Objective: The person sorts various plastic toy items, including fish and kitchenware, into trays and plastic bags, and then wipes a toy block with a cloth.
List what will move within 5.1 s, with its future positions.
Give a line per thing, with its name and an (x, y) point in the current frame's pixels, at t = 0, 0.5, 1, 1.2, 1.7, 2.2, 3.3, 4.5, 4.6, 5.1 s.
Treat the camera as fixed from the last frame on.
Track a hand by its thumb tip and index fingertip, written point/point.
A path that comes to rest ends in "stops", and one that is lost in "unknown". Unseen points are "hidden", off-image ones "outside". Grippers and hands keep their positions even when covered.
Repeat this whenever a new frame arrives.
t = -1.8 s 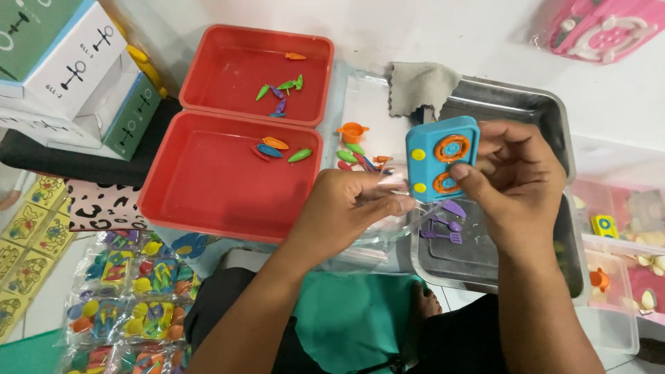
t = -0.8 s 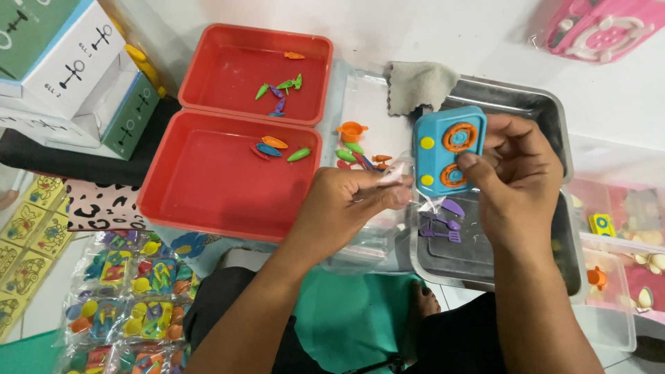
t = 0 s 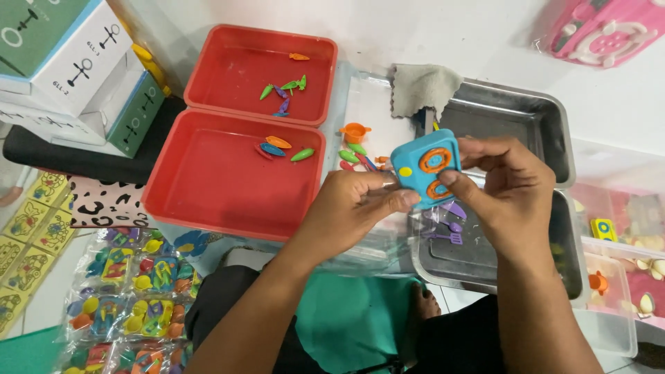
blue toy stove with orange burners: (427, 169) (426, 171) (426, 170) (422, 173) (414, 180) (406, 190) (390, 191) (404, 188) (401, 193) (393, 202)
left hand: (409, 205)/(414, 191) (400, 204)/(408, 200) (400, 197)/(407, 190) (401, 197)/(402, 200) (400, 202)/(407, 198) (406, 209)/(404, 213) (388, 175)/(402, 165) (395, 175)/(404, 152) (390, 174)/(398, 156) (388, 177)/(389, 172)
right hand: (446, 181)/(463, 151) (444, 179)/(458, 152) (445, 180)/(457, 154) (441, 181)/(456, 160) (434, 191)/(440, 162) (426, 196)/(426, 174) (424, 185)/(428, 166) (432, 179)/(436, 163) (431, 179)/(439, 171) (430, 182)/(428, 173)

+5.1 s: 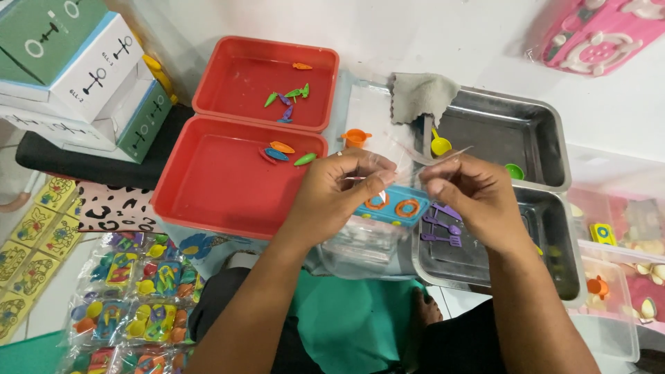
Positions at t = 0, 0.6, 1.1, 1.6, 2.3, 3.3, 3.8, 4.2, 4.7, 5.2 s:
blue toy stove with orange burners: (393, 205) (402, 198) (393, 197) (395, 201) (392, 194) (397, 190) (394, 196) (402, 197) (382, 203) (367, 266)
clear plastic bag: (384, 208) (401, 191) (395, 189) (393, 192) (415, 147) (434, 126) (428, 129) (440, 116) (429, 117) (366, 190)
left hand: (387, 180)/(389, 175) (395, 199)/(402, 173) (387, 179)/(396, 152) (388, 184)/(399, 160) (393, 200)/(399, 171) (387, 182)/(393, 169) (384, 178)/(403, 176) (389, 184)/(400, 168) (388, 178)/(396, 167) (367, 158)/(373, 136)
right hand: (428, 186)/(426, 177) (430, 189)/(434, 180) (420, 195)/(431, 169) (410, 205)/(413, 185) (430, 193)/(431, 171) (430, 186)/(430, 177) (423, 198)/(425, 177) (431, 190)/(432, 173) (421, 203)/(423, 175) (393, 259)/(383, 240)

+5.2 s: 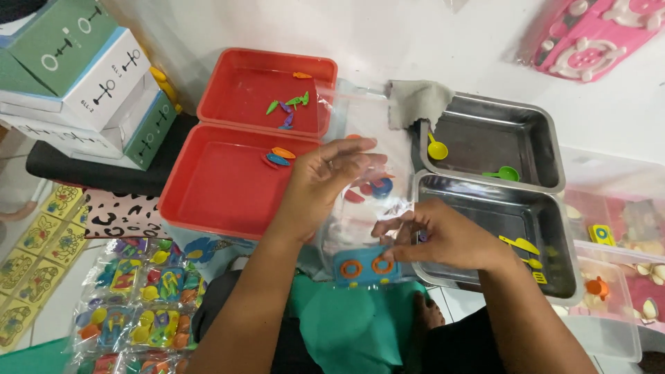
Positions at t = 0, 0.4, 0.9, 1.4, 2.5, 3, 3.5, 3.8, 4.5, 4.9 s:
blue toy stove with orange burners: (366, 266) (346, 271) (341, 272) (338, 276) (331, 277) (348, 274) stops
clear plastic bag: (364, 192) (367, 214) (353, 208) (349, 207) (349, 216) (365, 218) (365, 228) (366, 237) (373, 235) (371, 237)
red toy cutlery set: (359, 193) (359, 193) hidden hidden (389, 199) (390, 196) (402, 197) (424, 179) (420, 181) (399, 195)
left hand: (363, 161)/(370, 140) (362, 200)/(375, 190) (341, 181)/(348, 170) (334, 184)/(341, 174) (351, 183)/(361, 180) (374, 200)/(372, 185) (379, 214)/(382, 197) (383, 217)/(389, 197) (384, 224)/(386, 209) (381, 223)/(382, 213)
right hand: (391, 259)/(381, 241) (395, 216)/(388, 211) (401, 165)/(400, 152) (381, 158)/(376, 158) (422, 187)/(433, 181) (401, 206)/(405, 183) (415, 198)/(415, 180) (440, 177)/(453, 159) (429, 181)/(447, 158) (411, 188)/(421, 175)

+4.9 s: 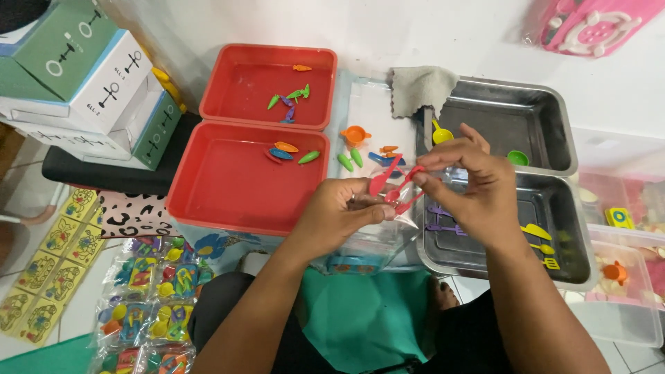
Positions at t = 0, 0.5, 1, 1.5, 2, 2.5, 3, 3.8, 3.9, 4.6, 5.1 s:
blue toy stove with orange burners: (354, 265) (354, 266) (361, 253) (374, 240) (384, 247) (385, 239) (384, 229) (384, 221) stops
clear plastic bag: (376, 229) (374, 228) (378, 202) (440, 148) (428, 146) (422, 171) (412, 159) (415, 166) (412, 166) (418, 178) (412, 179)
red toy cutlery set: (398, 185) (387, 207) (377, 178) (418, 167) (413, 179) (416, 169) (404, 184) (402, 179) (401, 174) (392, 181) (393, 182)
left hand: (385, 214)/(386, 204) (388, 211)/(392, 196) (383, 192)/(384, 162) (386, 217)/(399, 209) (395, 229)/(401, 206) (391, 239)/(405, 204) (389, 231)/(398, 193) (388, 244)/(386, 222) (388, 238)/(389, 212) stops
right hand: (414, 177)/(423, 163) (401, 196)/(391, 187) (386, 206)/(383, 197) (421, 182)/(427, 153) (427, 160)/(432, 144) (429, 172)/(429, 147) (431, 165)/(436, 153) (402, 196)/(405, 179) (409, 190)/(407, 174) (416, 190)/(421, 179) (418, 186)/(417, 173)

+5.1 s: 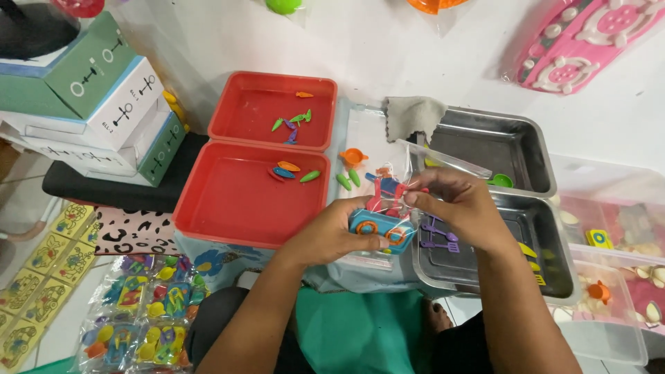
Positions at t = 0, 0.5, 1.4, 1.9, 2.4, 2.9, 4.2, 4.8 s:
blue toy stove with orange burners: (381, 231) (382, 231) (385, 226) (386, 225) (384, 215) (387, 223) (359, 251) (358, 248)
clear plastic bag: (407, 195) (413, 190) (409, 186) (410, 192) (404, 184) (391, 195) (351, 200) (354, 200)
red toy cutlery set: (390, 197) (397, 198) (394, 193) (395, 196) (385, 193) (380, 206) (349, 233) (348, 230)
left hand: (384, 251)/(389, 224) (386, 251)/(389, 223) (385, 246)/(388, 213) (387, 246)/(386, 223) (385, 235)/(383, 212) (381, 214)/(385, 174) (345, 162)/(352, 151) (349, 163)/(353, 151)
right hand: (412, 202)/(411, 190) (418, 190)/(420, 172) (401, 196)/(402, 185) (416, 186)/(418, 179) (420, 188)/(420, 179) (405, 207)/(401, 205) (416, 176)/(416, 161) (398, 160)/(391, 156)

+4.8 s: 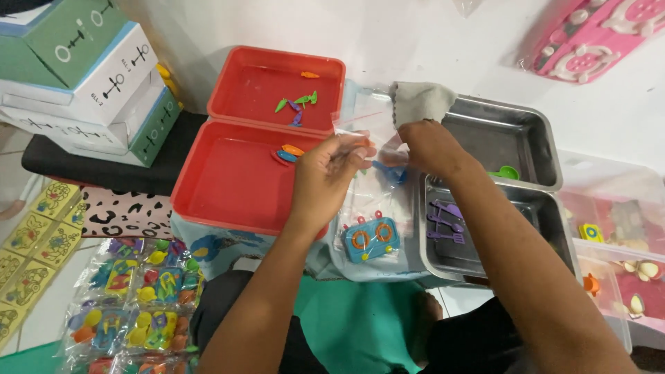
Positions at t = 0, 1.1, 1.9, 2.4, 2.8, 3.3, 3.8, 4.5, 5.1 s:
blue toy stove with orange burners: (371, 239) (369, 245) (382, 237) (379, 239) (378, 245) (379, 245) (384, 247) (392, 240) (410, 229)
clear plastic bag: (369, 189) (368, 190) (392, 206) (385, 209) (388, 197) (385, 208) (416, 187) (437, 165) (443, 133)
red toy cutlery set: (362, 220) (360, 226) (377, 216) (375, 218) (371, 224) (375, 224) hidden hidden hidden
pair of small orange toy vegetables: hidden (450, 113) (422, 164) (408, 173) (397, 165) (409, 168) (408, 190) (410, 204) (407, 195)
left hand: (367, 150)/(370, 138) (366, 154)/(377, 148) (398, 192)/(400, 179) (396, 193)/(398, 177) (389, 181)/(390, 165) (406, 196)/(402, 164) (404, 217)/(410, 208) (406, 226)/(413, 212) (406, 224)/(417, 210)
right hand: (407, 150)/(400, 146) (460, 124)/(462, 107) (424, 180)/(433, 162) (426, 184)/(415, 168) (413, 193)/(421, 141) (417, 184)/(423, 170) (428, 191)/(430, 170) (434, 193)/(430, 163) (419, 199)/(420, 174)

